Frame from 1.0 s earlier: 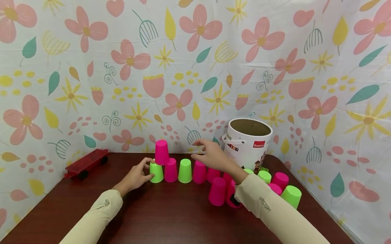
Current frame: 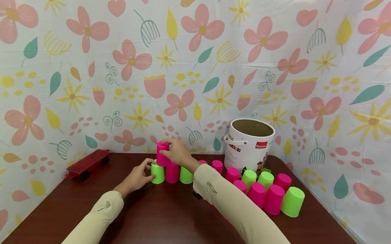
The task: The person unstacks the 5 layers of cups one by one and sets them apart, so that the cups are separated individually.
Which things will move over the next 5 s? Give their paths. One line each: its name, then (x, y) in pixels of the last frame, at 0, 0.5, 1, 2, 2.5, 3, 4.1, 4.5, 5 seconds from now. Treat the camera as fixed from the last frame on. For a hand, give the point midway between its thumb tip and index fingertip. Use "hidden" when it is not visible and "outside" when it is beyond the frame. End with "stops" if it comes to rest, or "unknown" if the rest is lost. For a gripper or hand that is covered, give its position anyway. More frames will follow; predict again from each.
pink plastic cup: (162, 154) (178, 156) (201, 165) (210, 178) (211, 180) (215, 181) stops
pink plastic cup: (217, 167) (217, 167) (217, 167) hidden hidden (216, 165) (217, 166) (220, 158) (210, 154)
right hand: (166, 147) (183, 151) (208, 160) (219, 172) (221, 174) (222, 171) (222, 165) (225, 153) (217, 150)

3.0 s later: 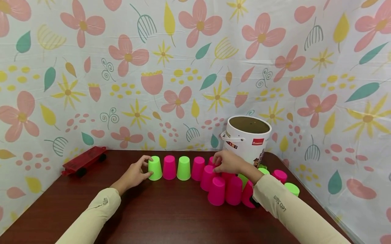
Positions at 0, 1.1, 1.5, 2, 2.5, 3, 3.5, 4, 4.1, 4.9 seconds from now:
pink plastic cup: (213, 162) (214, 164) (217, 156) (206, 152) (198, 165) (201, 166) (202, 166) (207, 166) (208, 167) (233, 188)
right hand: (220, 168) (220, 162) (222, 150) (214, 147) (207, 158) (208, 159) (209, 158) (213, 159) (215, 161) (241, 182)

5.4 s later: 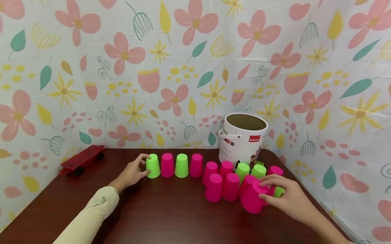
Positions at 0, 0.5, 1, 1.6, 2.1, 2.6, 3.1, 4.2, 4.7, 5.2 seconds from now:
pink plastic cup: (254, 197) (284, 209) (292, 211) (297, 208) stops
pink plastic cup: (196, 165) (196, 165) (196, 165) (196, 165) (196, 165) (196, 165) (196, 165) (197, 166) (197, 165) (198, 150)
right hand: (264, 191) (291, 200) (299, 202) (302, 189) (257, 173) (222, 165) (208, 165) (203, 161) (203, 160) (205, 145)

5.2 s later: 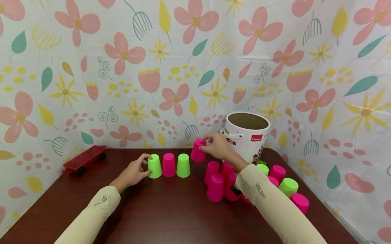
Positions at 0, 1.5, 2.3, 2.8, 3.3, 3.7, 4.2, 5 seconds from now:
pink plastic cup: (199, 150) (270, 196) (275, 207) (275, 207) (275, 208) stops
right hand: (207, 145) (280, 189) (282, 200) (284, 201) (287, 196) (260, 182) (217, 176) (185, 162)

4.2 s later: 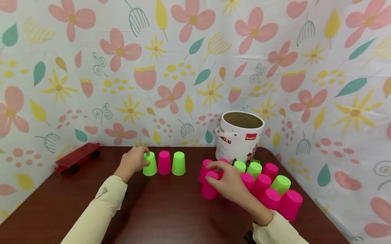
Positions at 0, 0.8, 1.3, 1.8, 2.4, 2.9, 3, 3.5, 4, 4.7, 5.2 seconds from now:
green plastic cup: (178, 163) (178, 163) (177, 163) (178, 163) (178, 165) (175, 165) (175, 165) (185, 178) (214, 190) (251, 202) (251, 203)
right hand: (212, 173) (180, 160) (181, 163) (183, 160) (184, 159) (180, 159) (180, 160) (191, 175) (222, 185) (257, 196) (257, 199)

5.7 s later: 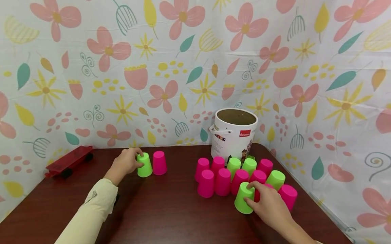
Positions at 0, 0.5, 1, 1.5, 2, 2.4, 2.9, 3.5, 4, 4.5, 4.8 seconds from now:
pink plastic cup: (159, 163) (159, 163) (159, 163) (159, 163) (159, 163) (159, 163) (158, 163) (158, 164) (159, 165) (162, 167) (162, 175)
right hand: (252, 195) (254, 193) (247, 184) (215, 176) (185, 170) (175, 165) (168, 160) (165, 159) (165, 160) (166, 162) (167, 168)

